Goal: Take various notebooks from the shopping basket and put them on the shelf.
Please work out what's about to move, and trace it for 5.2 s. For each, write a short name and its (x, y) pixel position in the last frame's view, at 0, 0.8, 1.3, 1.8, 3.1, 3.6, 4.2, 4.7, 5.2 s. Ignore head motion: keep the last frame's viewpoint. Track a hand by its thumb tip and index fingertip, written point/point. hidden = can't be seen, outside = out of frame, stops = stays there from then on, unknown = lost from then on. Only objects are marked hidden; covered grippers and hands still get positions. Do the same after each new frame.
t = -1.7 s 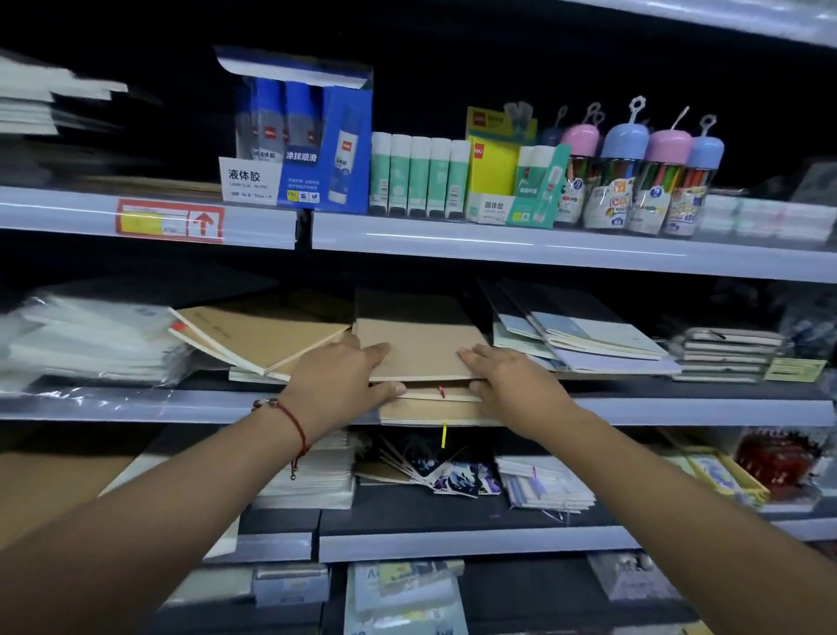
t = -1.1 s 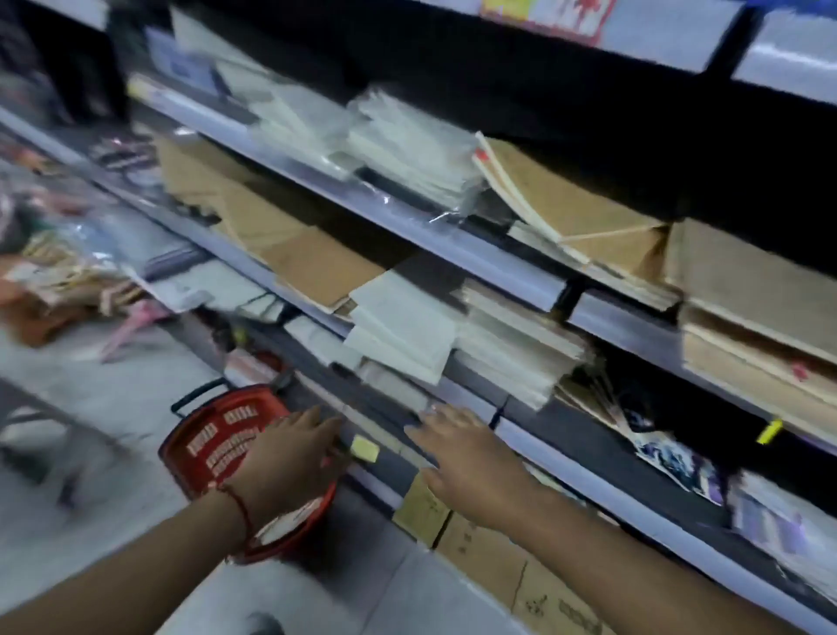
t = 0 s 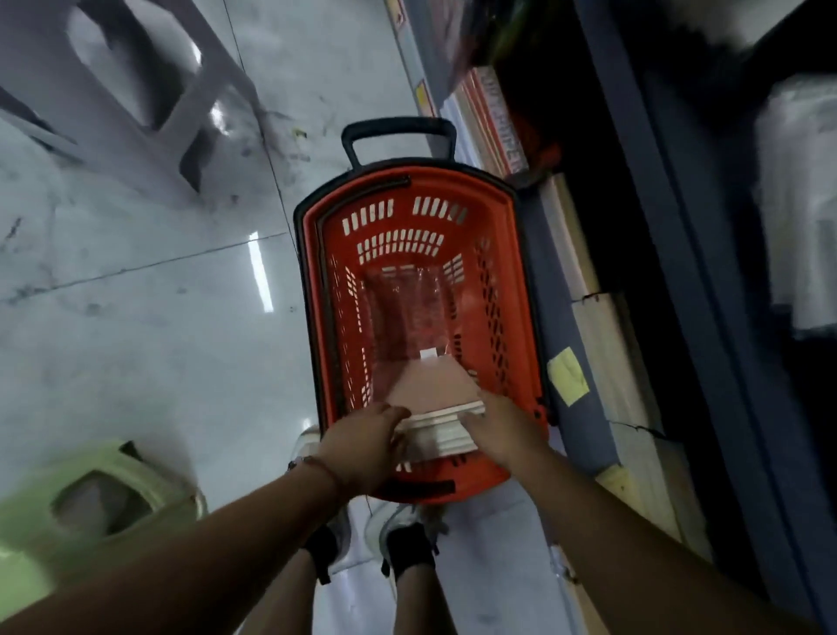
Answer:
brown kraft notebook: (430, 386) (425, 371) (451, 362) (579, 466) hidden hidden hidden hidden hidden
left hand: (409, 433)/(411, 407) (416, 407)/(405, 395) (451, 415)/(468, 390) (581, 397)/(556, 80) unknown
right hand: (458, 413)/(469, 396) (452, 369)/(451, 376) (461, 360)/(463, 342) (803, 519)/(760, 449) unknown

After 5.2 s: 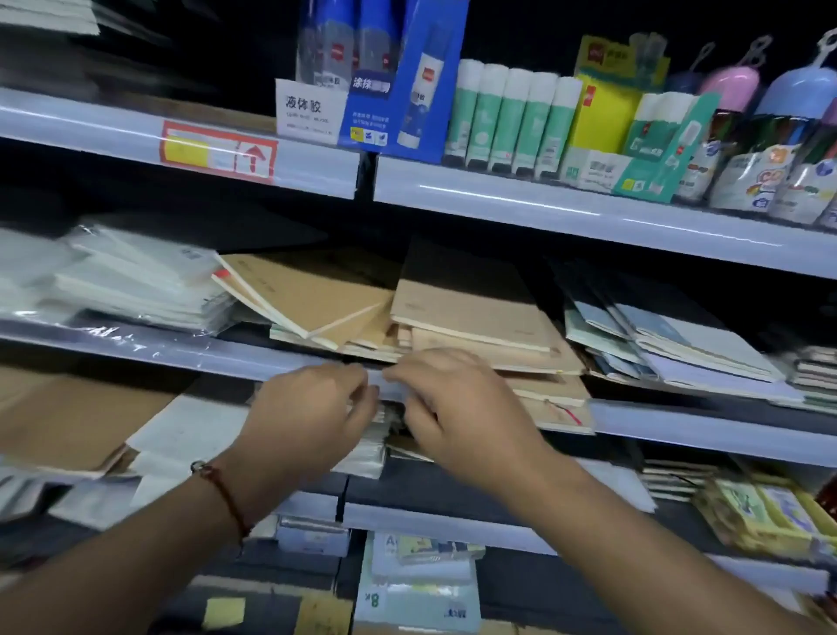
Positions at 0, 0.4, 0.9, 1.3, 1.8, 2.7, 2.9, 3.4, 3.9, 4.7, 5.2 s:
brown kraft notebook: hidden hidden outside outside outside outside outside outside outside (175, 384) (375, 362)
left hand: (371, 385)/(354, 403) (77, 634)/(80, 616) outside outside outside outside outside outside outside (68, 404)/(93, 397) (308, 336)/(320, 342)
right hand: (414, 397)/(384, 378) (155, 575)/(137, 550) outside outside outside outside outside outside outside (240, 376)/(219, 357) (436, 382)/(428, 346)

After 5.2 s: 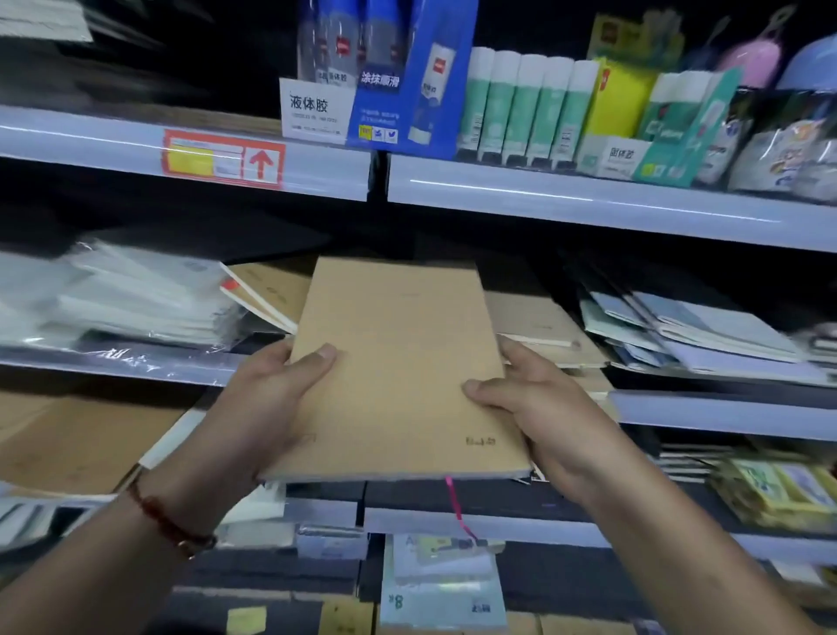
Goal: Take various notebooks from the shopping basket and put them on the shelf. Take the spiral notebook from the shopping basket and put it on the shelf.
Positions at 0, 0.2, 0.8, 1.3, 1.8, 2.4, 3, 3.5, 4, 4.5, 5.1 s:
brown kraft notebook: (399, 367) (448, 343) (506, 310) (511, 307) (452, 318) hidden hidden hidden hidden hidden hidden
left hand: (331, 345)/(342, 350) (385, 331)/(393, 329) (480, 346)/(473, 312) (456, 355)/(452, 321) outside/(154, 624) outside outside outside outside outside outside
right hand: (466, 385)/(454, 347) (518, 359)/(515, 328) (551, 333)/(555, 336) (571, 361)/(557, 327) (251, 598)/(232, 581) outside outside outside outside outside outside

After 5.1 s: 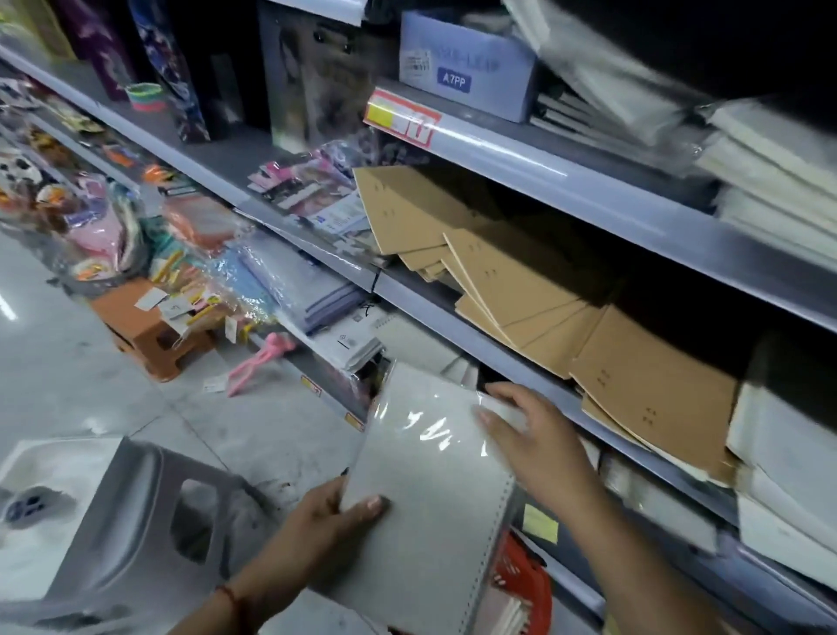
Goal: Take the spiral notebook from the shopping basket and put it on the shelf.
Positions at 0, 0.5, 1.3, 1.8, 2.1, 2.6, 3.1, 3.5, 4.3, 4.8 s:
white spiral notebook: (421, 498) (433, 450) (433, 369) (434, 353) stops
white spiral notebook: (494, 613) (494, 613) (494, 613) (494, 613) (494, 613) (494, 613) (494, 613) (475, 622) (474, 598) (463, 572)
left hand: (386, 502)/(383, 497) (413, 453)/(411, 453) (408, 354)/(403, 343) (415, 352)/(406, 345) (406, 376)/(395, 346) (453, 598)/(456, 555) outside/(466, 620) outside/(460, 614) (441, 591)/(446, 564) (426, 580)/(436, 571)
right hand: (478, 410)/(481, 389) (449, 491)/(455, 459) (454, 393)/(453, 392) (461, 367)/(461, 357) (464, 407)/(463, 401) (477, 601)/(485, 585) (486, 623)/(503, 599) (491, 621)/(510, 583) (488, 587)/(479, 578) (527, 585)/(537, 568)

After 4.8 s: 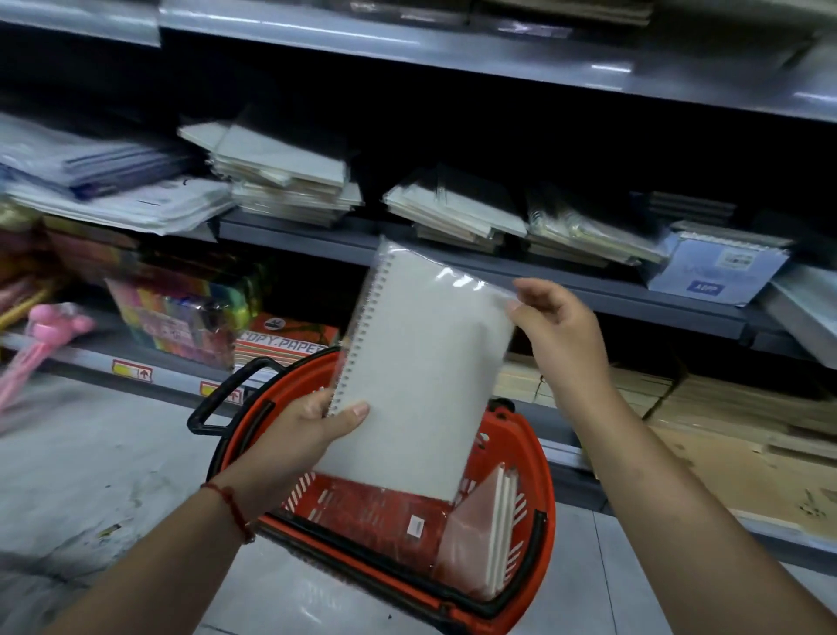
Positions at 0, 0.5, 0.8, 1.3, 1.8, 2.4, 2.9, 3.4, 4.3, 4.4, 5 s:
white spiral notebook: (418, 372) (332, 273) (292, 165) (270, 127) (264, 148) (281, 152) stops
white spiral notebook with yellow sticker: (471, 534) (471, 534) (471, 534) (471, 534) (471, 534) (471, 534) (471, 534) (471, 534) (469, 565) (463, 567) (449, 426)
red shopping basket: (386, 495) (386, 495) (386, 495) (386, 495) (386, 495) (386, 495) (386, 495) (386, 495) (389, 504) (398, 513) (422, 532)
left hand: (365, 406)/(378, 395) (291, 306)/(303, 305) (256, 252)/(255, 221) (220, 111)/(215, 103) (232, 133)/(224, 121) (337, 354)/(325, 321) (380, 528)/(381, 526) (415, 507)/(413, 499) (413, 505)/(405, 496) (406, 504)/(399, 496) (369, 451)/(362, 417)
right hand: (510, 302)/(513, 280) (407, 339)/(398, 317) (371, 232)/(362, 215) (320, 138)/(317, 136) (333, 170)/(316, 167) (412, 393)/(402, 380) (502, 512)/(500, 500) (490, 508)/(490, 482) (499, 518)/(509, 486) (490, 515)/(495, 502) (458, 373)/(445, 359)

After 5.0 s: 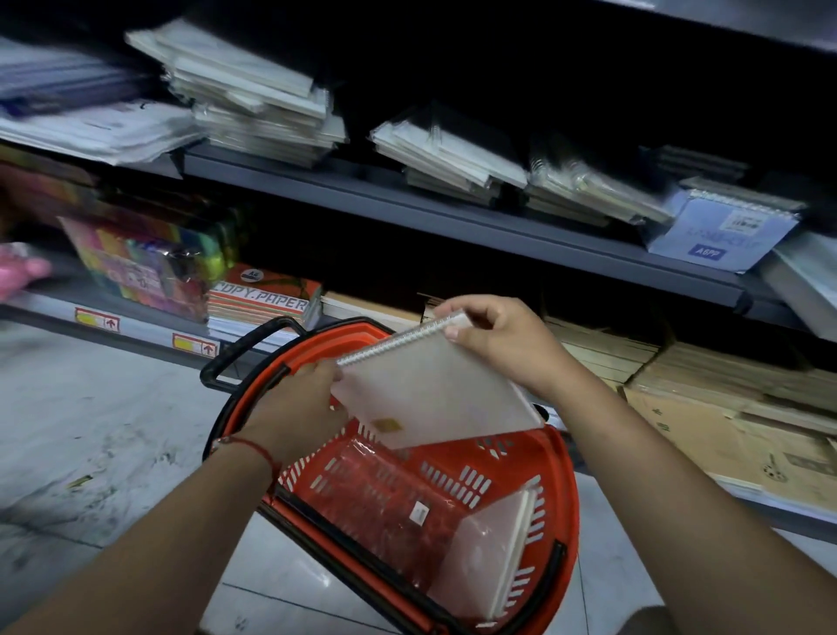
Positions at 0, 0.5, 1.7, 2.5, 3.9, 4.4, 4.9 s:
white spiral notebook with yellow sticker: (434, 386) (435, 367) (229, 33) (231, 52) hidden hidden hidden
white spiral notebook: (484, 553) (484, 553) (484, 553) (484, 553) (484, 553) (484, 588) (458, 556)
red shopping basket: (399, 491) (399, 491) (399, 491) (399, 491) (399, 491) (402, 501) (416, 530)
left hand: (348, 410)/(342, 374) (369, 380)/(380, 377) (179, 66)/(175, 62) (199, 33)/(190, 24) (348, 479)/(340, 464) (357, 462)/(353, 430) (354, 475)/(347, 441)
right hand: (446, 332)/(433, 315) (471, 267)/(473, 236) (307, 92)/(297, 64) (281, 72)/(281, 75) (496, 513)/(515, 491) (513, 557)/(521, 499) (477, 501)/(474, 486)

